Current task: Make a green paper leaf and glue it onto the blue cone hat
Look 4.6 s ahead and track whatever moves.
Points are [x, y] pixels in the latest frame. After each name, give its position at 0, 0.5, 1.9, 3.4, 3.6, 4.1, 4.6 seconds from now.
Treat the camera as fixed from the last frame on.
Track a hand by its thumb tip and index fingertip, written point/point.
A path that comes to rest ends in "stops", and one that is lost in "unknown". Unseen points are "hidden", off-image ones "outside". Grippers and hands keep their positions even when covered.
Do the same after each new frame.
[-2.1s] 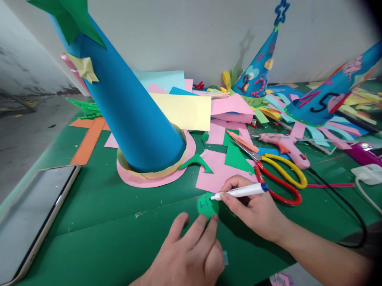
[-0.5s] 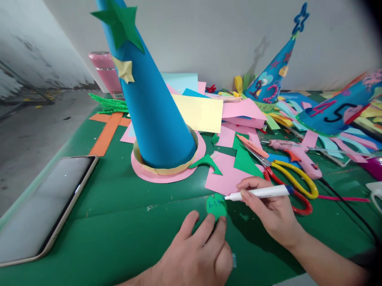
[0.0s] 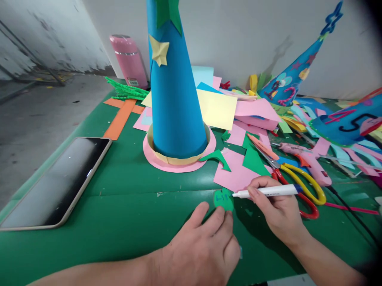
white marker with blue end: [266, 191] [264, 192] [263, 202] [261, 200] stops
right hand: [250, 188]/[249, 194] [246, 190]/[247, 196] [248, 199]/[249, 206] [248, 198]/[249, 205] stops

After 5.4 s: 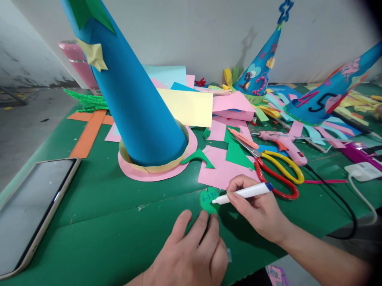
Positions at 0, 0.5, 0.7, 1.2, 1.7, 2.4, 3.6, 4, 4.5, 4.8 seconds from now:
white marker with blue end: [242, 194] [242, 193] [242, 193] [241, 194] [243, 194] [241, 197] [260, 165] [243, 158] [232, 166] [226, 169]
clear marker cap: [229, 255] [229, 256] [229, 256] [229, 255] [229, 256] [230, 256] [192, 177] [192, 176] [198, 180] [198, 188]
left hand: [224, 248]/[219, 245] [226, 249]/[220, 245] [227, 250]/[221, 246] [227, 249]/[220, 244] [226, 249]/[220, 246] [224, 248]/[220, 244] [196, 182]/[200, 182] [192, 181]/[197, 173] [196, 185]/[200, 178] [198, 195]/[201, 186]
right hand: [229, 192]/[232, 199] [228, 192]/[232, 200] [228, 193]/[232, 201] [227, 194]/[230, 201] [230, 194]/[233, 202] [226, 197]/[230, 205] [262, 165]/[249, 158] [248, 147]/[237, 155] [232, 156]/[226, 167] [227, 158]/[224, 170]

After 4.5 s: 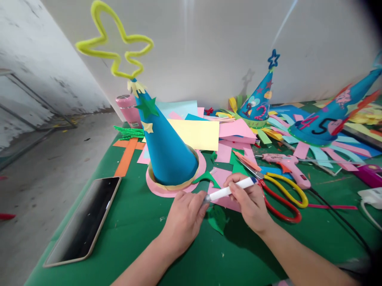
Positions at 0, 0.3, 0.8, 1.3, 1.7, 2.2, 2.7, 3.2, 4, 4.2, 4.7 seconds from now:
green paper leaf: [217, 219] [217, 219] [217, 219] [217, 219] [217, 219] [217, 219] [217, 218] [214, 219] [220, 215] [221, 197] [213, 200]
white marker with blue end: [232, 189] [227, 192] [227, 192] [227, 195] [228, 192] [237, 175] [236, 170] stops
clear marker cap: [207, 199] [207, 206] [205, 203] [205, 206] [203, 200] [219, 166] [218, 162] stops
left hand: [205, 203]/[209, 197] [206, 211]/[209, 204] [202, 205]/[206, 206] [204, 201]/[203, 221] [200, 194]/[208, 199] [199, 199]/[203, 194] [221, 233]/[216, 235] [228, 246]/[222, 240] [224, 241]/[215, 247] [200, 209]/[202, 215] [210, 204]/[207, 216]
right hand: [231, 182]/[227, 190] [228, 183]/[226, 192] [225, 185]/[223, 193] [224, 191]/[222, 198] [227, 184]/[223, 191] [239, 178]/[235, 174] [229, 215]/[223, 212] [223, 211]/[211, 208] [223, 198]/[218, 199] [227, 183]/[221, 179] [218, 186]/[211, 178]

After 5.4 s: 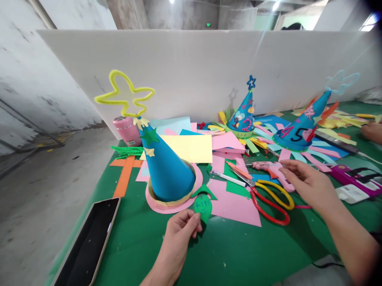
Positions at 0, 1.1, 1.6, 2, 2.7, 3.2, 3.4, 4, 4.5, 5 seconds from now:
green paper leaf: [202, 207] [198, 204] [198, 206] [184, 202] [166, 172] [164, 173] [168, 175] [162, 188] [167, 198] [169, 198]
pink hot glue gun: [274, 171] [272, 169] hidden hidden [212, 143] [195, 146] [199, 147] [228, 155] [210, 179] [211, 181]
blue cone hat with yellow star topper: [164, 167] [164, 167] [164, 167] [164, 167] [164, 167] [164, 169] [168, 171] [167, 174] [169, 170] [171, 169]
left hand: [202, 213]/[200, 227] [198, 210]/[195, 225] [197, 211]/[197, 224] [182, 211]/[182, 219] [164, 181]/[164, 188] [163, 180]/[162, 186] [166, 182]/[165, 188] [163, 192]/[162, 197] [163, 200]/[162, 205] [168, 201]/[169, 205]
right hand: [281, 170]/[280, 164] [277, 179]/[278, 174] unknown

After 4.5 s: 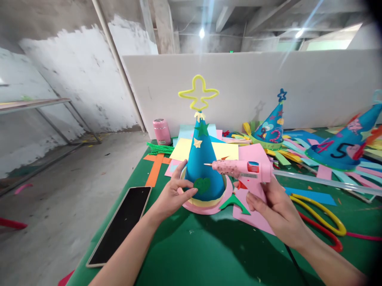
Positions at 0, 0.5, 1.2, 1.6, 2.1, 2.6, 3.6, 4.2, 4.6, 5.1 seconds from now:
pink hot glue gun: [248, 173] [244, 176] [243, 175] [247, 178] [245, 174] [240, 179] [240, 178] [243, 178] [251, 175] [248, 167]
left hand: [197, 189]/[194, 195] [200, 192]/[200, 196] stops
right hand: [250, 195]/[245, 177] [247, 200]/[243, 176] [245, 197]/[241, 174] [248, 203]/[246, 181] [245, 198]/[244, 175] [244, 203]/[240, 185] [243, 202]/[240, 185] [247, 203]/[244, 187] [253, 199]/[250, 181] [252, 190]/[249, 177]

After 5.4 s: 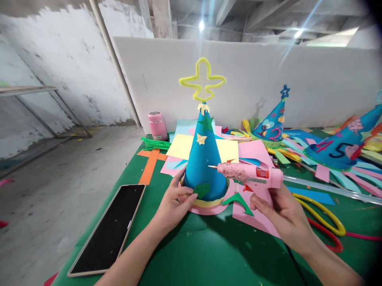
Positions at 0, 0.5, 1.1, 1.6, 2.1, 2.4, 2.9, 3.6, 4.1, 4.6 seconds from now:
green paper leaf: [202, 190] [201, 190] [201, 189] [202, 169] [207, 162] [205, 161] stops
pink hot glue gun: [252, 176] [267, 155] [295, 177] [294, 181] stops
left hand: [195, 193]/[198, 198] [195, 194]/[196, 199] [193, 193]/[195, 198] [196, 173]/[197, 181] [201, 168]/[201, 176] [201, 167]/[199, 172] [209, 161]/[191, 140] [209, 160]/[199, 142] [208, 161]/[199, 142] [203, 154]/[200, 143]
right hand: [255, 199]/[253, 180] [267, 174]/[266, 169] [299, 183]/[299, 183] [244, 173]/[240, 167] [216, 160]/[219, 165] [214, 157]/[216, 164] [215, 156]/[218, 161] [215, 154]/[227, 139] [208, 155]/[219, 133] [207, 156]/[219, 133]

